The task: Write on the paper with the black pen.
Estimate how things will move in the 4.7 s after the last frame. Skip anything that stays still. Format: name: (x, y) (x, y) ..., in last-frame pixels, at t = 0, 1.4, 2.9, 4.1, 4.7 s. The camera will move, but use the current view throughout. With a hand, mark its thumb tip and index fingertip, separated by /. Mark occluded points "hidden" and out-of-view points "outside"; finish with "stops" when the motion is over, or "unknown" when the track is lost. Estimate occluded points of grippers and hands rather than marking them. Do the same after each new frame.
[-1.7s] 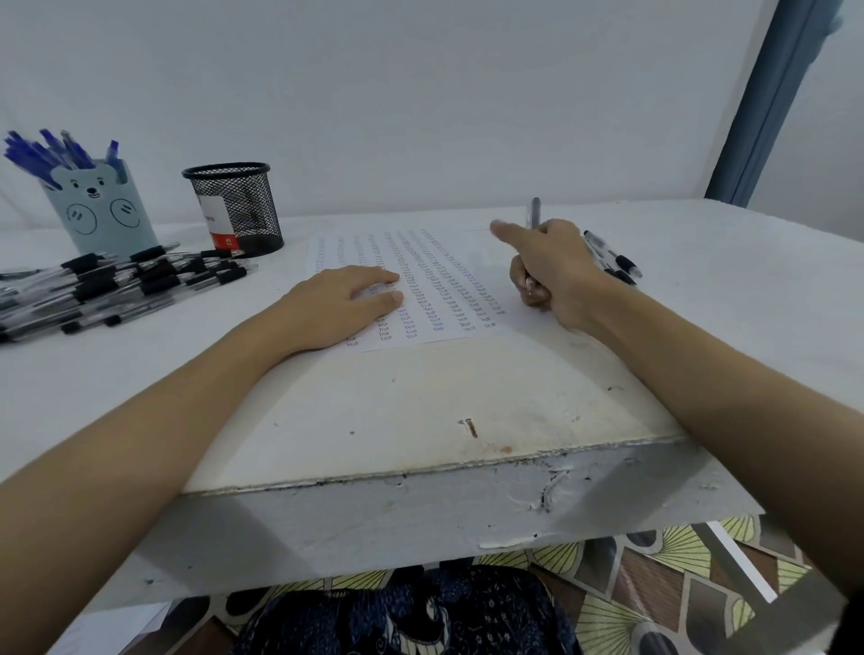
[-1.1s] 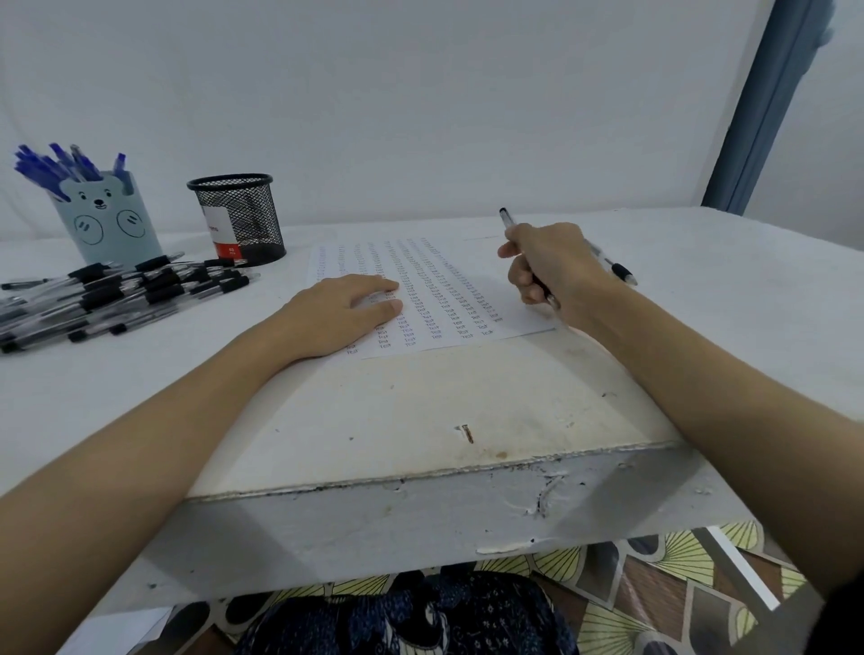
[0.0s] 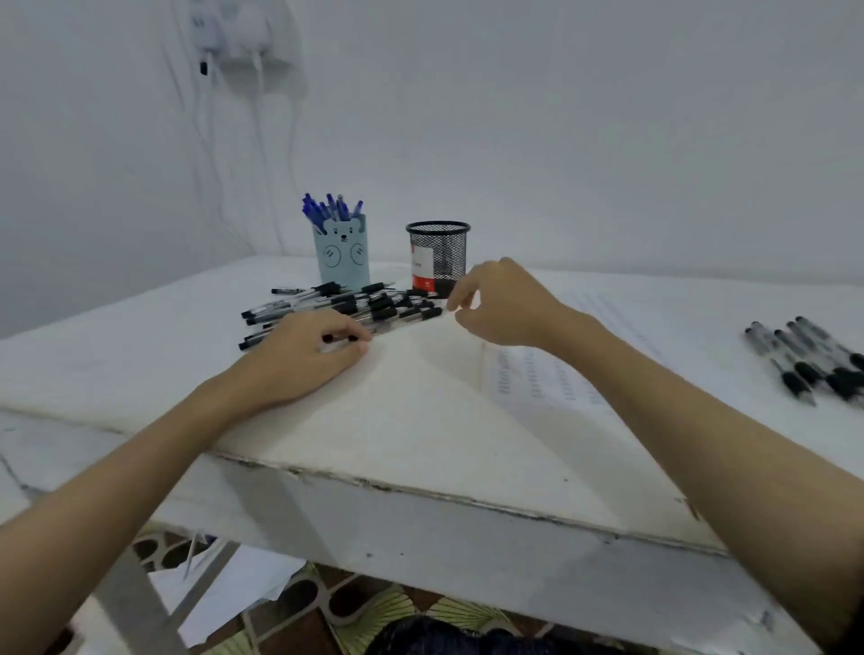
black pen: (402, 321) (715, 289) (749, 307) (749, 310) (746, 330)
left hand: (367, 341)/(377, 338) (521, 345)/(527, 345) (603, 374)/(606, 352) stops
right hand: (463, 305)/(444, 308) (739, 201)/(751, 258) (704, 360)/(728, 361) (709, 361)/(718, 366) (724, 291)/(714, 322)

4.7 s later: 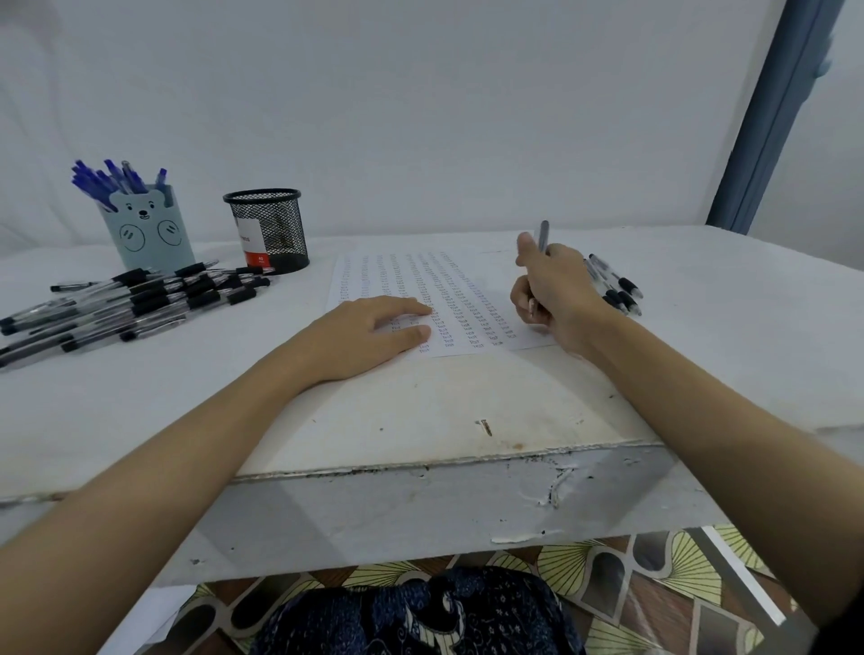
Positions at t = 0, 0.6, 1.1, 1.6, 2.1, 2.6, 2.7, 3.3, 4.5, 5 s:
black pen: (539, 267) (543, 256) (606, 278) hidden hidden hidden hidden hidden hidden hidden
black pen: hidden hidden hidden hidden hidden hidden hidden (128, 318) (523, 231) (546, 255)
left hand: (429, 326)/(438, 306) (429, 326)/(437, 305) (429, 325)/(437, 305) (318, 296)/(334, 300) (34, 367)/(59, 367) (38, 368)/(60, 365) (37, 368)/(59, 365) (39, 367)/(61, 364) (420, 313)/(427, 303) (440, 318)/(444, 298)
right hand: (522, 236)/(518, 264) (531, 249)/(537, 259) (590, 275)/(611, 275) (436, 239)/(445, 248) (164, 306)/(145, 298) (173, 311)/(151, 306) (173, 311)/(153, 307) (179, 310)/(157, 307) (564, 145)/(529, 200) (487, 259)/(494, 283)

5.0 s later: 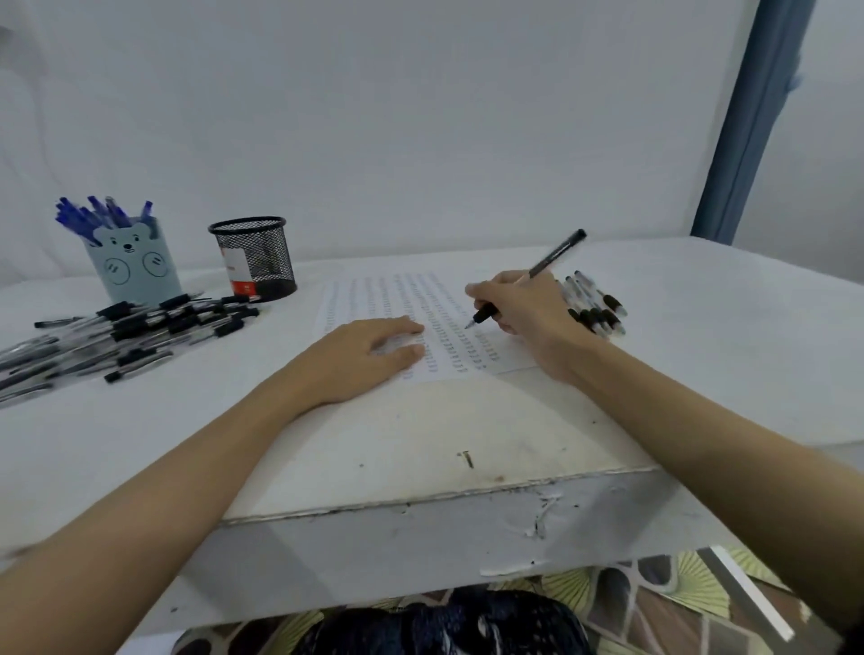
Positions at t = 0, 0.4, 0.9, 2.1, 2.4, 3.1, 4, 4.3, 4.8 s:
black pen: (527, 278) (537, 287) (531, 283) (531, 278) (533, 276) (526, 300) (597, 298) (600, 298) hidden
sheet of paper with writing: (416, 324) (416, 324) (416, 324) (416, 324) (416, 324) (416, 324) (416, 324) (416, 324) (379, 351)
left hand: (424, 344)/(429, 322) (423, 345)/(428, 324) (422, 346)/(427, 325) (422, 346)/(428, 324) (422, 346)/(428, 325) (422, 345)/(427, 324) (422, 347)/(429, 327) (423, 345)/(428, 324) (307, 361)/(330, 338)
right hand: (469, 283)/(476, 307) (480, 270)/(481, 332) (500, 329)/(515, 331) (506, 324)/(518, 325) (507, 321)/(520, 324) (520, 274)/(494, 293) (574, 287)/(593, 299) (596, 291)/(607, 297) (356, 270)/(362, 285)

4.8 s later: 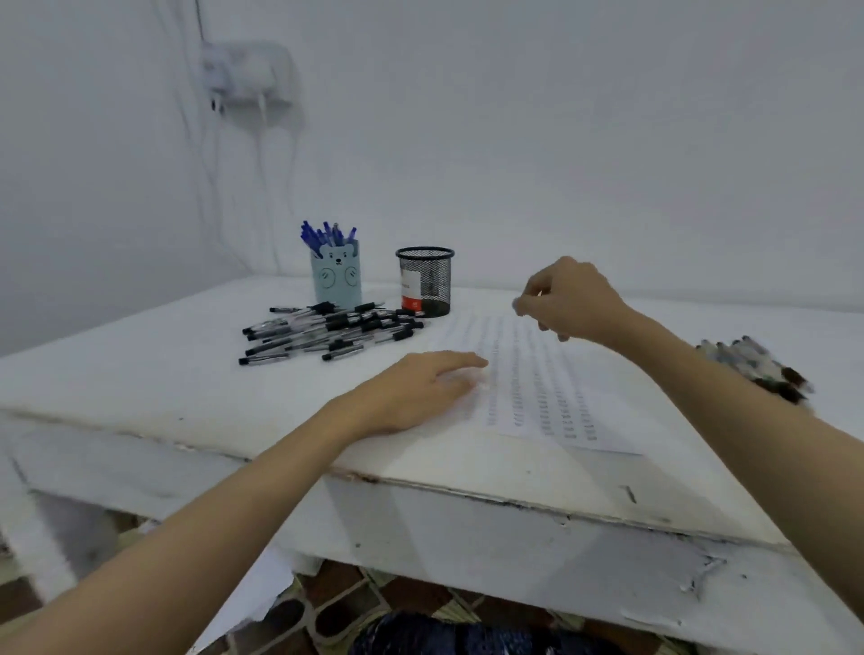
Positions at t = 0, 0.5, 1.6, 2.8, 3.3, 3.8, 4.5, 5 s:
black pen: hidden (323, 323) (604, 285) (500, 242) (493, 279) stops
sheet of paper with writing: (529, 378) (508, 370) (599, 398) (538, 411) (517, 420) stops
left hand: (473, 374)/(490, 358) (307, 388)/(328, 371) (518, 379)/(535, 365) (458, 364)/(460, 350) (449, 365)/(474, 346) (448, 367)/(471, 346) stops
right hand: (522, 304)/(525, 317) (359, 339)/(338, 335) (635, 280)/(630, 270) (509, 214)/(471, 262) (456, 298)/(461, 316) (468, 317)/(478, 315) (471, 315)/(483, 311) (474, 314)/(484, 310)

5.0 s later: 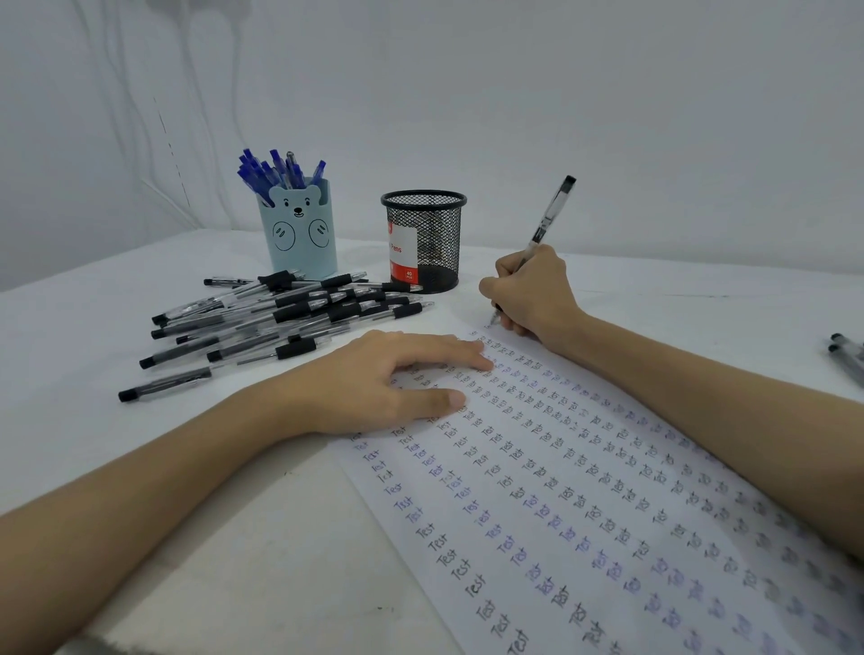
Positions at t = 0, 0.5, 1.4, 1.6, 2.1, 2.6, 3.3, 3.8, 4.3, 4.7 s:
black pen: (532, 249) (543, 239) (708, 326) (811, 369) (835, 380) stops
black pen: (221, 369) (221, 369) (221, 369) (221, 369) (221, 369) (248, 359) (436, 264) (650, 211) (605, 238) (587, 236)
sheet of paper with writing: (578, 486) (578, 486) (658, 541) (666, 551) (649, 562) (568, 559) (614, 532) (590, 512) (586, 496) (575, 502)
left hand: (468, 401)/(502, 362) (471, 394)/(491, 364) (507, 407)/(505, 352) (523, 410)/(518, 354) (457, 398)/(459, 344) (211, 447)/(246, 396) (358, 370)/(383, 351) (506, 378)/(506, 332) (501, 371)/(503, 331) (499, 370)/(502, 332)
right hand: (499, 290)/(518, 288) (496, 262)/(513, 271) (694, 314)/(683, 325) (766, 337)/(774, 335) (710, 301)/(708, 311) (297, 342)/(271, 343) (442, 288)/(434, 277) (695, 83)/(664, 215) (556, 203)/(536, 234) (517, 260)/(528, 278)

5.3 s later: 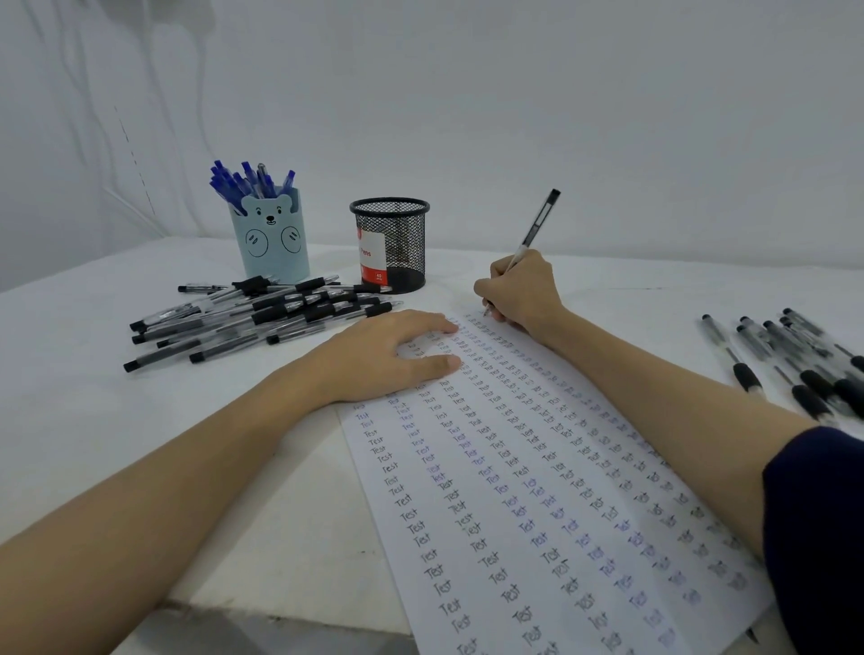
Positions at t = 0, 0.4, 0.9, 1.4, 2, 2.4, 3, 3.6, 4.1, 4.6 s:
black pen: (521, 251) (522, 248) (523, 249) (526, 249) (524, 251) (543, 247) (709, 259) outside outside hidden
sheet of paper with writing: (529, 470) (529, 470) (529, 470) (529, 470) (529, 470) (529, 470) (526, 469) (494, 450) (502, 454) (556, 462)
left hand: (461, 359)/(466, 326) (461, 359)/(466, 327) (461, 359)/(466, 325) (462, 360)/(467, 325) (460, 357)/(466, 325) (460, 358)/(466, 325) (484, 353)/(494, 326) (750, 453)/(736, 409) (746, 450)/(726, 406) (447, 382)/(455, 353)
right hand: (496, 295)/(502, 297) (498, 291)/(508, 290) (500, 292)/(507, 290) (502, 290)/(510, 287) (491, 291)/(504, 295) (495, 274)/(502, 286) (662, 206)/(637, 232) outside (765, 351)/(771, 334) (540, 275)/(543, 290)

